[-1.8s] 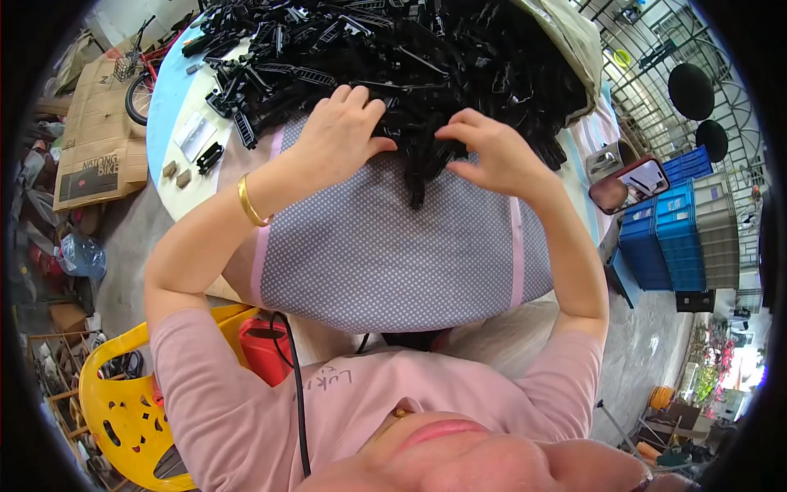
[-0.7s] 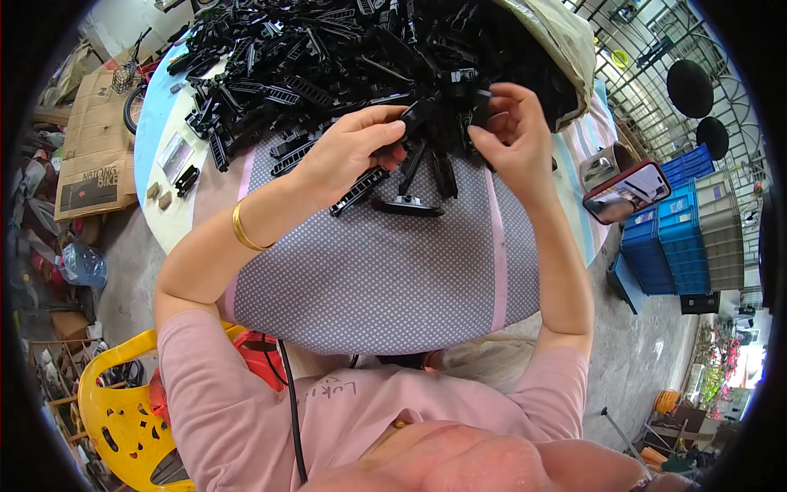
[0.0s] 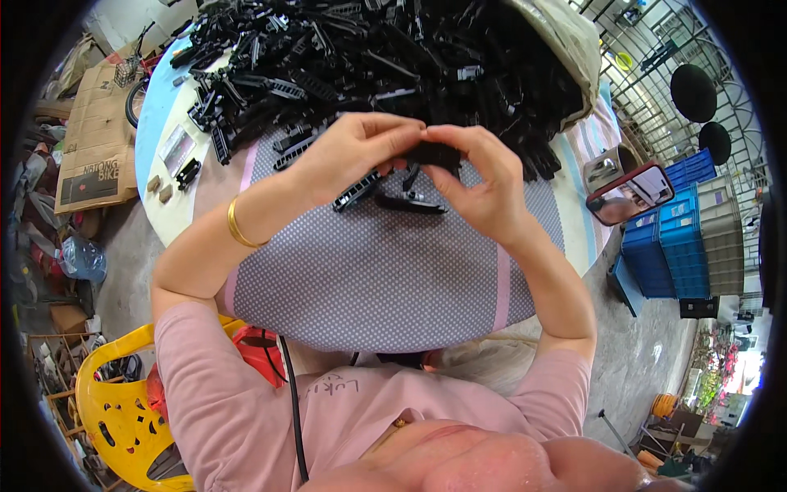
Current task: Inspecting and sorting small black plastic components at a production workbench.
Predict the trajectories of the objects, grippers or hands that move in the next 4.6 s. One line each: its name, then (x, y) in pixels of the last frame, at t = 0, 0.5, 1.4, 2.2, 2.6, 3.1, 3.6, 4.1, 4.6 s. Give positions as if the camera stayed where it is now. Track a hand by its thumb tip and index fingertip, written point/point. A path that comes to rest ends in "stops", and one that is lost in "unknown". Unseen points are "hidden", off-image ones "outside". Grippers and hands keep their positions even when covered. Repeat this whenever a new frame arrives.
black plastic housing shell: (434, 155) (424, 157) (450, 274) stops
black plastic housing shell: hidden hidden hidden (436, 141) (418, 160) (414, 149) (422, 154) (463, 313) hidden
black plastic ribbed insert: (359, 191) (359, 191) (359, 191) (393, 129) (402, 143) (389, 143) hidden hidden hidden
left hand: (413, 133)/(421, 133) (405, 177)/(421, 137) (433, 275)/(449, 235) (394, 126)/(408, 116) (395, 122)/(406, 128) (402, 163)/(412, 133) (408, 169)/(418, 137) (419, 271)/(446, 249) (394, 168)/(415, 165)
right hand: (433, 167)/(430, 134) (423, 185)/(428, 141) (445, 157)/(455, 137) (452, 140)/(428, 117) (428, 173)/(417, 134) (426, 167)/(433, 123) (431, 178)/(435, 143) (490, 120)/(494, 109) (465, 153)/(475, 127)

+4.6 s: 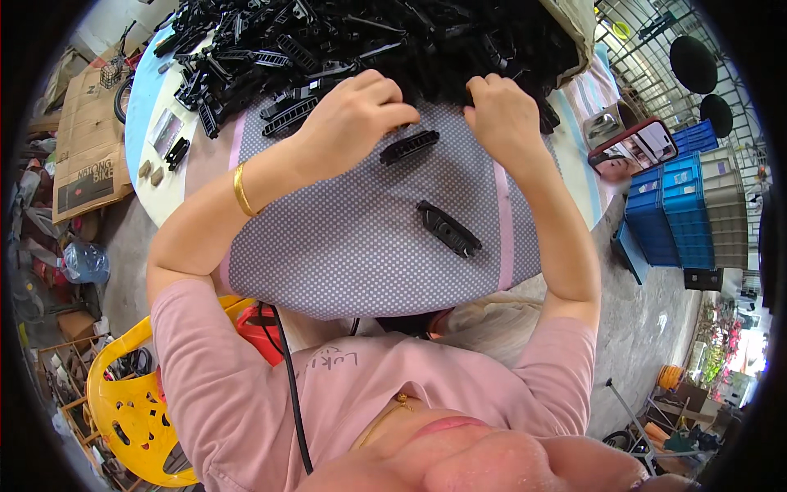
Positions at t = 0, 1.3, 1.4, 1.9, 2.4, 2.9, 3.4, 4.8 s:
black plastic housing shell: (473, 96) (407, 123) (410, 124) (415, 119) (452, 205) (460, 192) stops
black plastic housing shell: hidden hidden hidden hidden hidden (446, 88) (421, 111) (442, 198)
black plastic ribbed insert: (409, 146) (409, 146) (409, 146) (409, 146) (409, 146) (391, 112) hidden hidden
left hand: (386, 124)/(409, 121) (399, 96)/(404, 106) (402, 104)/(406, 108) (398, 140)/(414, 102) (430, 223)/(452, 176) (388, 103)/(408, 102) (402, 111)/(409, 111) (431, 214)/(433, 175)
right hand: (461, 109)/(470, 83) (421, 131)/(411, 106) (420, 133)/(411, 106) (422, 147)/(419, 104) (475, 73)/(479, 43) (447, 102)/(445, 65) (419, 128)/(402, 88) (479, 70)/(487, 41)

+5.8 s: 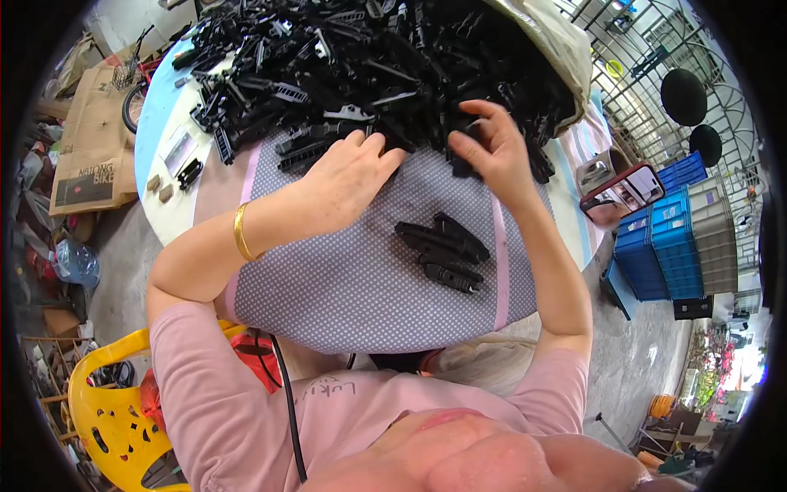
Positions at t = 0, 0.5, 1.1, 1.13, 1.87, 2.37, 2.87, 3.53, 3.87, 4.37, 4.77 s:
black plastic housing shell: (469, 133) (427, 161) (415, 165) (414, 166) (414, 158) (426, 145) (423, 157) (408, 144) (416, 147) stops
black plastic ribbed insert: hidden (396, 157) (415, 141) (417, 141) (411, 140) (406, 137) (419, 135) (389, 133) hidden hidden hidden
left hand: (359, 181)/(389, 157) (388, 151)/(409, 132) (399, 144)/(413, 138) (399, 145)/(412, 138) (397, 177)/(415, 127) (379, 165)/(413, 139) (397, 138)/(415, 135) (391, 160)/(403, 127) (408, 162)/(407, 124) (387, 165)/(399, 131) (377, 151)/(388, 125)
right hand: (447, 141)/(455, 114) (428, 166)/(421, 141) (427, 172)/(423, 145) (427, 174)/(423, 146) (433, 169)/(430, 144) (444, 153)/(439, 133) (439, 165)/(432, 141) (427, 161)/(420, 143) (424, 163)/(426, 137) (409, 191)/(414, 144) (404, 172)/(416, 152)

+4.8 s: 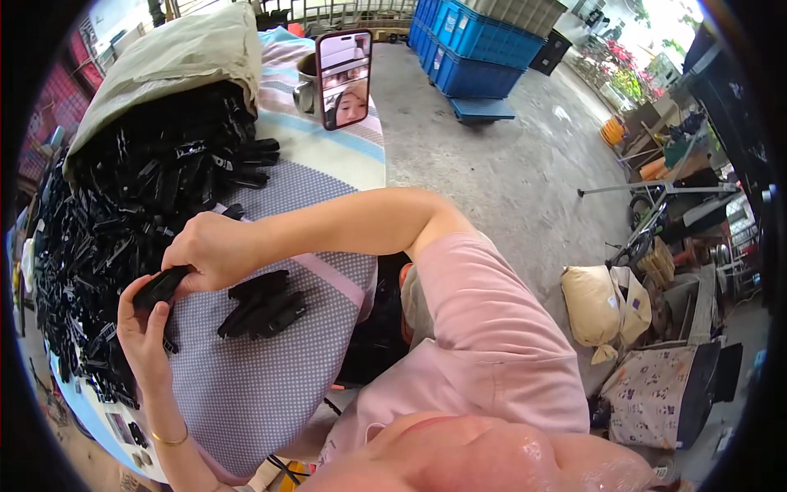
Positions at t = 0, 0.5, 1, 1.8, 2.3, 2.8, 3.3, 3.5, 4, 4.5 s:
black plastic housing shell: (161, 287) (215, 302) (222, 311) stops
black plastic housing shell: hidden (208, 220) (202, 229) (189, 259) (198, 265) (178, 273) (167, 273) (169, 269) (174, 280) (171, 279)
black plastic ribbed insert: hidden hidden hidden (138, 309) (162, 291) (163, 287) (158, 278) hidden hidden hidden
left hand: (161, 303)/(148, 281) (207, 313)/(199, 297) (166, 316)/(152, 286) (126, 293)/(131, 293) (174, 298)/(152, 272) (155, 286)/(162, 266) (174, 287)/(159, 263) (179, 289)/(160, 262) (173, 297)/(158, 269) (176, 297)/(162, 272)
right hand: (181, 297)/(174, 274) (199, 237)/(194, 203) (215, 233)/(204, 216) (189, 269)/(173, 250) (209, 267)/(186, 256) (188, 268)/(168, 253) (179, 269)/(178, 256) (184, 269)/(178, 254) (198, 301)/(179, 264) (196, 289)/(181, 267)

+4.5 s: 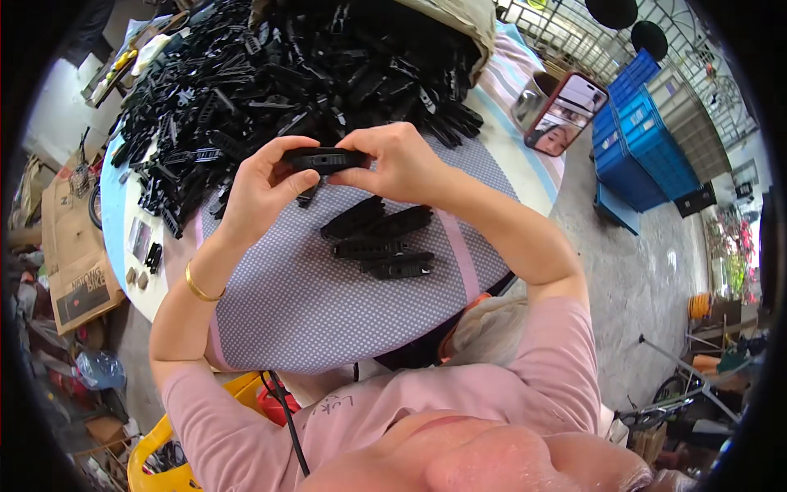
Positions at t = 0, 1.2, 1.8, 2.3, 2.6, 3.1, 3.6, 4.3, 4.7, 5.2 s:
black plastic housing shell: (326, 160) (345, 192) stops
black plastic housing shell: hidden (397, 119) (409, 114) (352, 151) (335, 168) (338, 172) (337, 174) (395, 235) stops
black plastic ribbed insert: hidden (302, 154) (307, 157) (318, 156) (314, 168) hidden hidden hidden hidden hidden
black plastic housing shell: hidden hidden hidden hidden hidden hidden hidden (401, 118) (331, 149) (324, 143)
black plastic ribbed insert: hidden hidden hidden hidden hidden hidden hidden (320, 166) (297, 145) (303, 142)
left hand: (314, 178)/(316, 148) (300, 164)/(301, 142) (301, 157)/(303, 134) (303, 149)/(321, 142) (307, 152)/(327, 156) (326, 188)/(326, 149) (337, 201)/(335, 164) (317, 177)/(305, 163) (319, 170)/(298, 125) (320, 165)/(307, 128)
right hand: (339, 186)/(338, 157) (407, 139)/(396, 108) (404, 122)/(391, 102) (355, 147)/(335, 137) (348, 172)/(328, 147) (347, 186)/(338, 132) (363, 158)/(352, 138) (398, 106)/(394, 87) (354, 133)/(337, 118) (344, 144)/(340, 130)

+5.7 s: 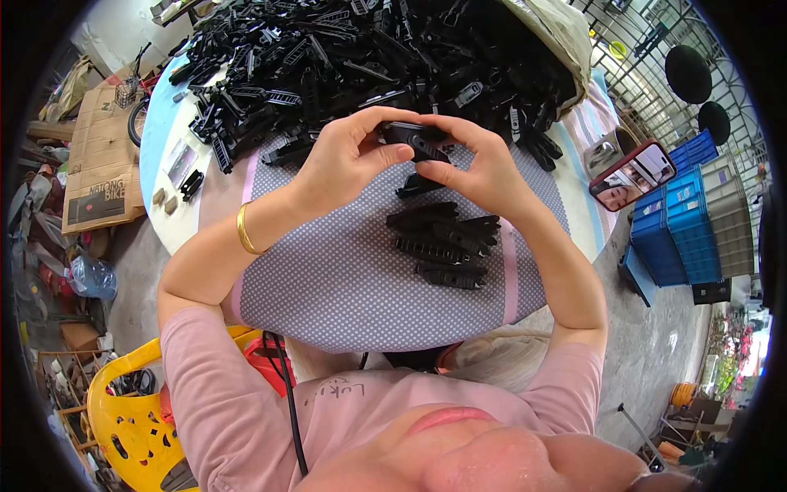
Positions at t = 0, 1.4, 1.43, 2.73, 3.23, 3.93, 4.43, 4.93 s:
black plastic housing shell: (418, 140) (440, 229) (440, 229) (440, 229) (440, 229) hidden hidden hidden
black plastic housing shell: hidden (467, 147) (469, 147) (458, 116) (459, 115) (470, 222) (488, 231) (488, 231)
black plastic ribbed insert: hidden (453, 120) (455, 120) (433, 101) hidden hidden hidden hidden
black plastic housing shell: hidden hidden hidden hidden hidden (492, 128) (481, 109) (449, 115)
black plastic ribbed insert: hidden hidden hidden hidden hidden hidden (433, 120) (424, 95)
left hand: (406, 151)/(411, 119) (425, 136)/(451, 128) (425, 137)/(450, 128) (442, 113)/(439, 92) (435, 120)/(446, 93) (465, 225)/(480, 201) (412, 120)/(433, 103) (440, 136)/(431, 83)
right hand: (421, 161)/(430, 113) (485, 154)/(472, 132) (483, 155)/(472, 133) (459, 133)/(461, 91) (453, 141)/(466, 100) (486, 134)/(497, 120) (479, 120)/(477, 94) (453, 136)/(460, 106)

